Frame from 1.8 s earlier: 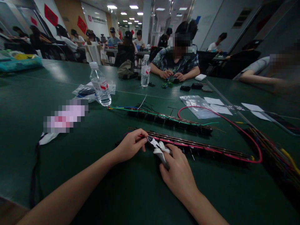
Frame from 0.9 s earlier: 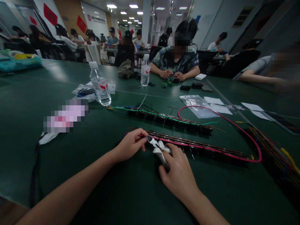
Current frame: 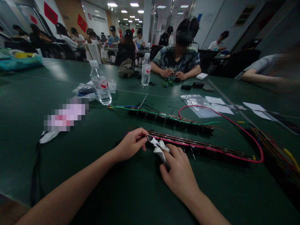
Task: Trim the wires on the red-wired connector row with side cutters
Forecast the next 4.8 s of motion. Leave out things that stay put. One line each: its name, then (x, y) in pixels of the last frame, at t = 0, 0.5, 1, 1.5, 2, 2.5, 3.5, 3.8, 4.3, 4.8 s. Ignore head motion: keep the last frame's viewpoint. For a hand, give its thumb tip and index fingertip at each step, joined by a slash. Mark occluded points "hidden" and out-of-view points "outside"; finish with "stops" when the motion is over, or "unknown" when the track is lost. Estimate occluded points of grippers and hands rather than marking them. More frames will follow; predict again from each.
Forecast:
right hand: (165, 162)/(159, 152) (166, 161)/(160, 154) (165, 163)/(159, 152) (165, 163)/(159, 152) (165, 162)/(159, 153) (165, 163)/(159, 153) (160, 155)/(160, 154) (161, 156)/(160, 155) (166, 161)/(160, 152) (165, 162)/(159, 152)

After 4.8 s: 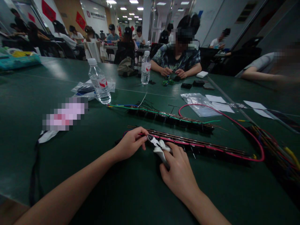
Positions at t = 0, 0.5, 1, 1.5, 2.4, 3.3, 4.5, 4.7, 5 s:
left hand: (147, 138)/(149, 137) (148, 138)/(149, 137) (147, 138)/(149, 137) (148, 138)/(149, 138) (147, 137)/(148, 138) (149, 137)/(150, 138) (152, 140)/(153, 141) stops
right hand: (165, 161)/(159, 151) (166, 161)/(159, 152) (165, 161)/(159, 151) (164, 159)/(159, 152) (163, 156)/(162, 158) (166, 154)/(165, 158) (170, 162)/(163, 153) stops

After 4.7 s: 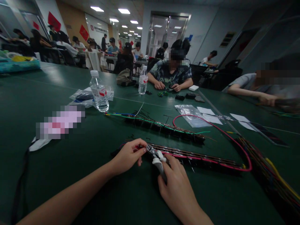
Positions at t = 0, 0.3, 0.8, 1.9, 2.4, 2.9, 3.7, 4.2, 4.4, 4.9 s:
right hand: (164, 173)/(157, 162) (165, 174)/(158, 162) (164, 173)/(158, 165) stops

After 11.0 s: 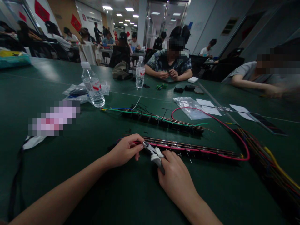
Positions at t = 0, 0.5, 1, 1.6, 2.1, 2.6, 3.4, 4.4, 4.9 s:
side cutters with grey and white handles: (156, 155) (157, 156) (157, 154) (156, 154) (156, 154) (156, 154) (157, 155) (162, 151) (156, 154)

